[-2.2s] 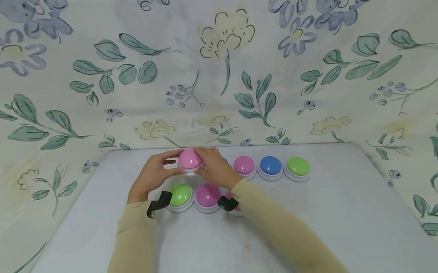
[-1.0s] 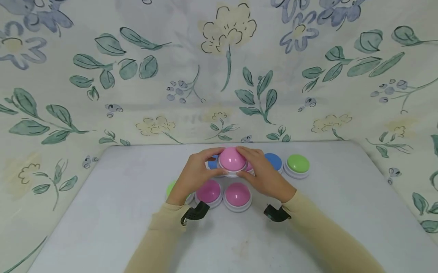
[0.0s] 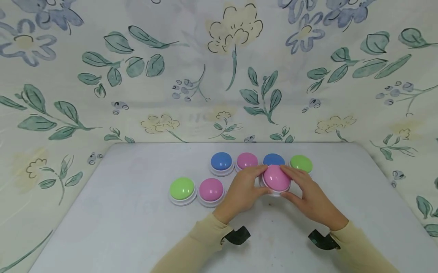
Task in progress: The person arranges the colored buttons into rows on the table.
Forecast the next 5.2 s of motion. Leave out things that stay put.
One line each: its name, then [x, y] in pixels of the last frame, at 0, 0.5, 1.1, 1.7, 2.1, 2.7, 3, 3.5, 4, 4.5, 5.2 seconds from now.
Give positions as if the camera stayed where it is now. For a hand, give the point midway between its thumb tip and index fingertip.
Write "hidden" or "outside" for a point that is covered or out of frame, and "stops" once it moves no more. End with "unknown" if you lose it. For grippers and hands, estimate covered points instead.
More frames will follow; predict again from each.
pink dome button: [276, 179] [295, 189] [305, 191] [310, 192] stops
left hand: [258, 178] [277, 186] [287, 189] [292, 191] [291, 191] [292, 192] [291, 192] [289, 190] [290, 186] [264, 174] [235, 173]
right hand: [269, 180] [286, 189] [295, 191] [300, 193] [302, 193] [304, 193] [305, 192] [306, 190] [307, 186] [291, 178] [264, 181]

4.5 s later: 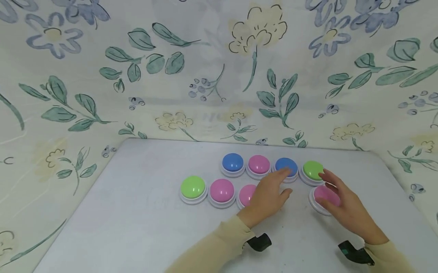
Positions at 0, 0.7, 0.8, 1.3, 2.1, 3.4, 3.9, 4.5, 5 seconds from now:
pink dome button: [250, 197] [250, 197] [250, 197] [250, 197] [252, 198] [256, 197] [263, 198] [272, 200] [279, 199]
left hand: [279, 178] [249, 175] [245, 177] [237, 184] [236, 195] [243, 195] [249, 195] [257, 197] [264, 196]
right hand: [305, 184] [278, 185] [274, 187] [259, 191] [246, 194] [247, 195] [253, 196] [262, 197] [268, 197]

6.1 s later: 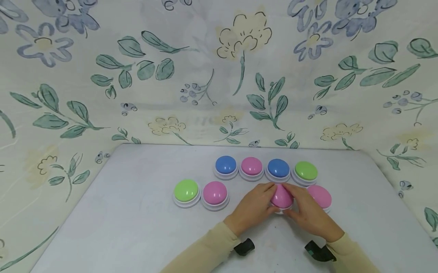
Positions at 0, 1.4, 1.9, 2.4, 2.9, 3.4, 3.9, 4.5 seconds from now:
left hand: [266, 195] [271, 195] [271, 194] [261, 189] [239, 186] [217, 186] [203, 187] [199, 188]
right hand: [271, 195] [276, 196] [275, 195] [271, 193] [260, 190] [245, 189] [226, 191] [210, 191]

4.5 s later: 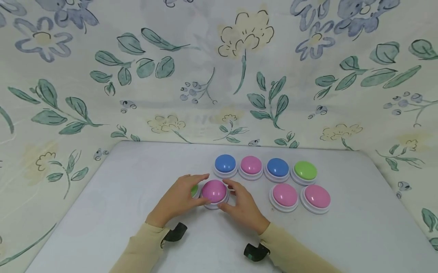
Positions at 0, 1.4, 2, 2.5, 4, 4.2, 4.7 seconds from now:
magenta-pink dome button: [214, 193] [216, 195] [220, 192] [223, 191] [244, 193] [247, 193] [252, 194]
left hand: [199, 188] [202, 194] [205, 191] [209, 190] [228, 192] [231, 192] [236, 192]
right hand: [210, 191] [211, 194] [214, 191] [217, 189] [237, 192] [240, 191] [245, 191]

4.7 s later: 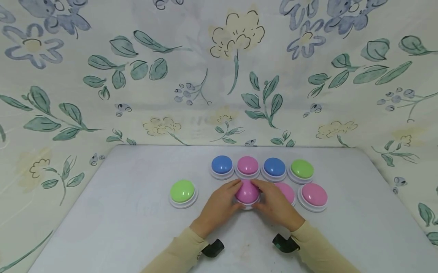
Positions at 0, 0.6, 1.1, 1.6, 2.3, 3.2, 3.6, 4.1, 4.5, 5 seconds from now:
left hand: [232, 192] [235, 192] [236, 193] [235, 192] [200, 182] [176, 183] [172, 184] [170, 188] stops
right hand: [240, 191] [243, 192] [242, 193] [240, 192] [229, 187] [196, 185] [184, 185] [179, 187] [176, 189] [175, 190]

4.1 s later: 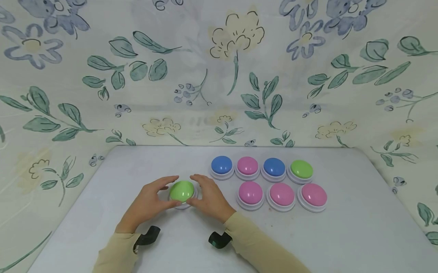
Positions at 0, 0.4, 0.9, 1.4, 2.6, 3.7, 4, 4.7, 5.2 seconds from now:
green dome button: [183, 193] [182, 193] [181, 193] [182, 192] [197, 190] [211, 191] [213, 191] [217, 193] [218, 192]
left hand: [170, 189] [169, 191] [169, 192] [169, 191] [183, 189] [198, 190] [200, 190] [204, 192] [205, 191]
right hand: [179, 187] [176, 189] [175, 191] [176, 190] [190, 188] [205, 189] [207, 189] [211, 189] [212, 188]

